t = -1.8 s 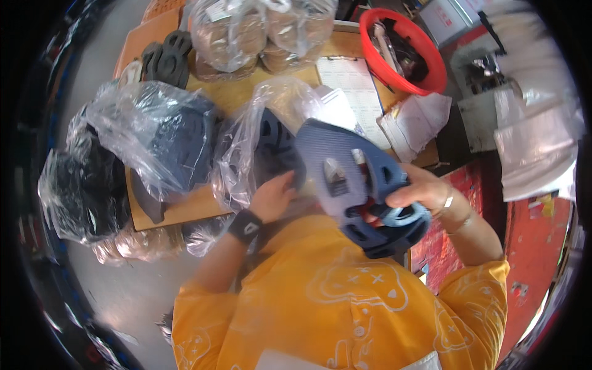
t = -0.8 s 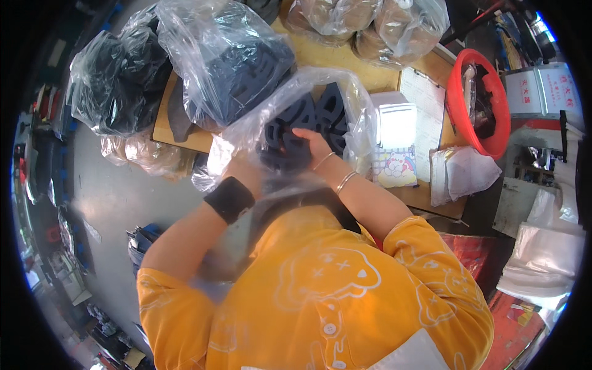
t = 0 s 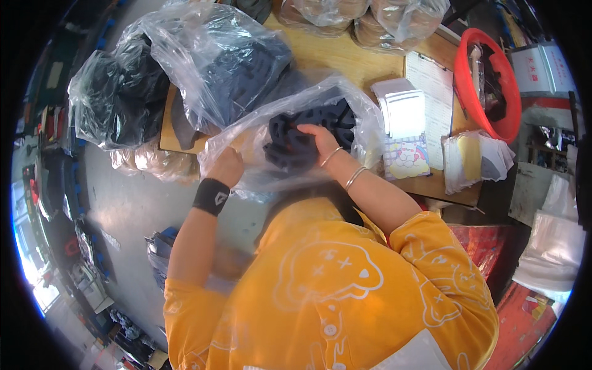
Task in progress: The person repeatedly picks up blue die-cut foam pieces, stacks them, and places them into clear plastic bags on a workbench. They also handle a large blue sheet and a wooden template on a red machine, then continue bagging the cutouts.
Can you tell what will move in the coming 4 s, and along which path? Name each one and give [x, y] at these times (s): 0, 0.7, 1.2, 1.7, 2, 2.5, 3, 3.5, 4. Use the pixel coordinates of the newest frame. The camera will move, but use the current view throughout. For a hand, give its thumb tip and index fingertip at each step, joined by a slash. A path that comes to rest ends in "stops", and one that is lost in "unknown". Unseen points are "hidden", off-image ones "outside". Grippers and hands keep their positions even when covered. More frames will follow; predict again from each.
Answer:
stack of blue die-cut pieces: [294, 141] [291, 128] [294, 123] [292, 126] [315, 131] [318, 138] [317, 126] [317, 126] hidden
clear plastic bag: [282, 120] [291, 114] [303, 113] [306, 114] [306, 112] [312, 115] [308, 121] [360, 199] hidden
left hand: [246, 157]/[240, 161] [281, 168]/[280, 141] [286, 171]/[281, 154] [288, 171]/[281, 153] [307, 150]/[306, 109] [308, 161]/[314, 113] [315, 171]/[331, 150] [351, 207]/[357, 193] [381, 362]/[403, 363]
right hand: [299, 126]/[292, 125] [290, 123]/[291, 120] [295, 149]/[309, 137] [310, 126]/[314, 120] [314, 82]/[317, 80] [319, 98]/[324, 90] [333, 159]/[346, 151] [337, 273]/[339, 267] [270, 306]/[270, 302]

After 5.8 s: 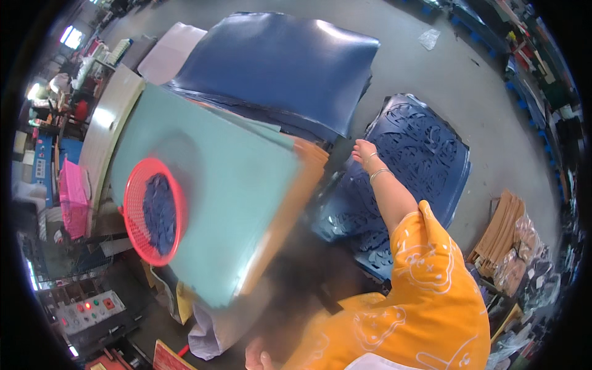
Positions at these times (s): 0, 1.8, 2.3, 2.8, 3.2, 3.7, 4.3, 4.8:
large blue sheet: [278, 69] [193, 277] outside outside outside outside stops
left hand: [261, 353]/[256, 343] outside outside outside outside outside outside outside

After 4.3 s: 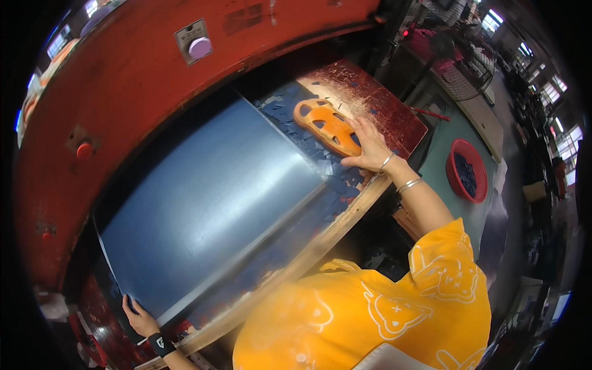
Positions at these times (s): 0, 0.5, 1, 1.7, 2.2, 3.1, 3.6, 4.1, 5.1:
large blue sheet: [208, 203] [204, 208] [203, 206] [200, 212] [185, 215] [193, 227] [204, 243] stops
orange wooden cutting die: [330, 128] [353, 137] [343, 190] [147, 241] [144, 245] [149, 260] [152, 263] [169, 273] [169, 273]
sliding press table with wooden rail: [268, 254] [268, 254] [268, 254] [268, 254] [268, 254] [268, 254] [218, 296] [219, 282] [218, 293]
left hand: [131, 300]/[123, 295] [130, 303]/[123, 298] [136, 298]/[131, 291] [150, 297]/[144, 291] [155, 305]/[145, 296] [153, 305]/[143, 296] [197, 333]/[190, 327] [195, 322]/[193, 322] [198, 320]/[198, 323]
right hand: [342, 159]/[345, 118] [376, 133]/[340, 120] [342, 236]/[366, 162] [153, 281]/[139, 254] [158, 285]/[136, 262] [181, 299]/[163, 259] [188, 293]/[167, 268] [298, 74]/[345, 62] [261, 299]/[257, 280]

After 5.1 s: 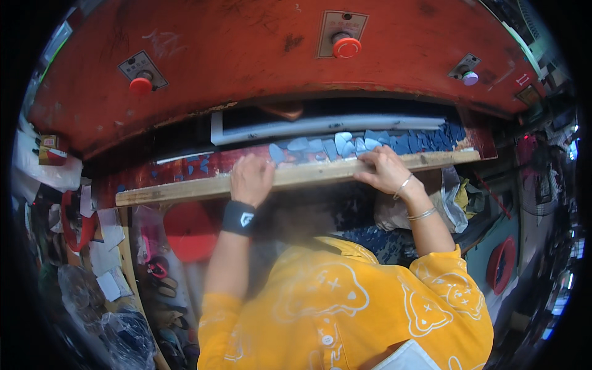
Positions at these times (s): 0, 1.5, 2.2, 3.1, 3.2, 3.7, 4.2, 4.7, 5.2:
large blue sheet: [324, 116] [337, 185] [325, 139] [325, 139] [325, 139] [325, 139] [328, 184] [327, 181] [317, 187]
orange wooden cutting die: [285, 111] [327, 165] [326, 112] [326, 112] [326, 112] [312, 141] [350, 174] [367, 155] [374, 182]
sliding press table with wooden rail: [301, 162] [310, 268] [314, 181] [311, 156] [308, 159] [333, 263] [333, 263] [333, 263] [342, 261]
left hand: [272, 165]/[264, 171] [295, 234]/[266, 204] [306, 190]/[307, 183] [301, 158]/[295, 163] [301, 162]/[295, 169] [322, 194]/[295, 167] [334, 223]/[304, 191] [333, 223]/[324, 195] [354, 273]/[356, 268]
right hand: [359, 176]/[362, 161] [334, 213]/[332, 173] [459, 56]/[481, 67] [361, 174]/[362, 154] [363, 178]/[363, 159] [311, 185]/[314, 140] [360, 194]/[346, 153] [365, 196]/[364, 161] [456, 151]/[480, 138]

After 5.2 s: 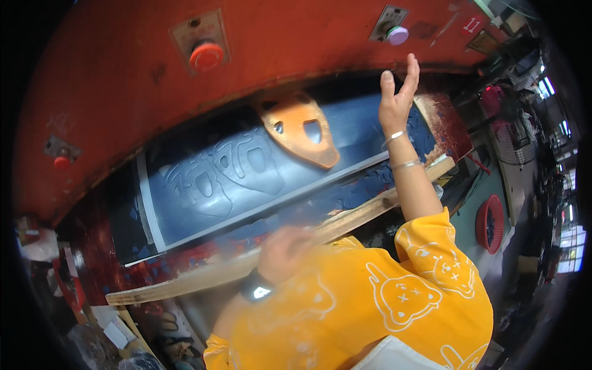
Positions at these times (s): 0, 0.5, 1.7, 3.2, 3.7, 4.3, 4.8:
orange wooden cutting die: [298, 129] hidden [292, 126] [406, 113] stops
sliding press table with wooden rail: [287, 227] [303, 222] [307, 221] [311, 210] [313, 209] [320, 199] [317, 204]
left hand: [303, 237]/[303, 231] [301, 231]/[295, 232] [299, 195]/[288, 181] [326, 223]/[327, 211] [323, 219]/[319, 219] [322, 216]/[314, 221] [325, 217]/[315, 223]
right hand: [381, 72]/[409, 55] [417, 125]/[440, 107] [303, 157]/[306, 108] [397, 108]/[397, 95] [432, 97]/[462, 80] [379, 203]/[378, 189] [387, 200]/[381, 188]

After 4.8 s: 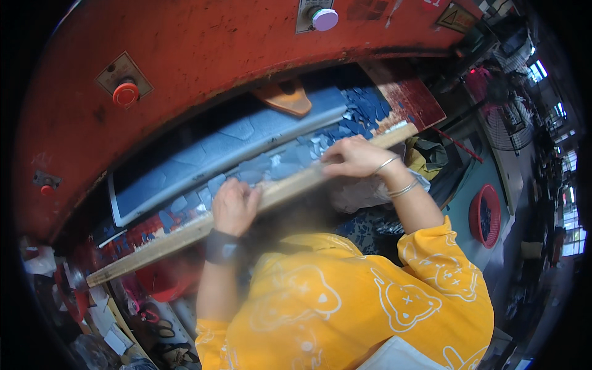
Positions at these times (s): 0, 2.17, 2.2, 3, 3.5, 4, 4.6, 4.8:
large blue sheet: [227, 148] [225, 133] [221, 134] [246, 129] [253, 130] [250, 113] [242, 115] [239, 117]
sliding press table with wooden rail: [264, 180] [275, 210] stops
single blue die-cut piece: hidden [272, 79] [272, 79] [272, 79] [241, 72] [258, 90] [240, 134] [237, 129]
left hand: [258, 190]/[248, 197] [141, 178]/[125, 173] [137, 184]/[122, 180] [124, 172]/[119, 154] [258, 59]/[263, 50] [259, 70]/[264, 61] [244, 145]/[271, 119] [248, 168]/[280, 137]
right hand: [325, 170]/[323, 158] [344, 104]/[344, 78] [329, 115]/[324, 87] [356, 132]/[345, 122] [341, 132]/[341, 133] [275, 101]/[283, 94] [306, 125]/[311, 118] [298, 137]/[301, 131]

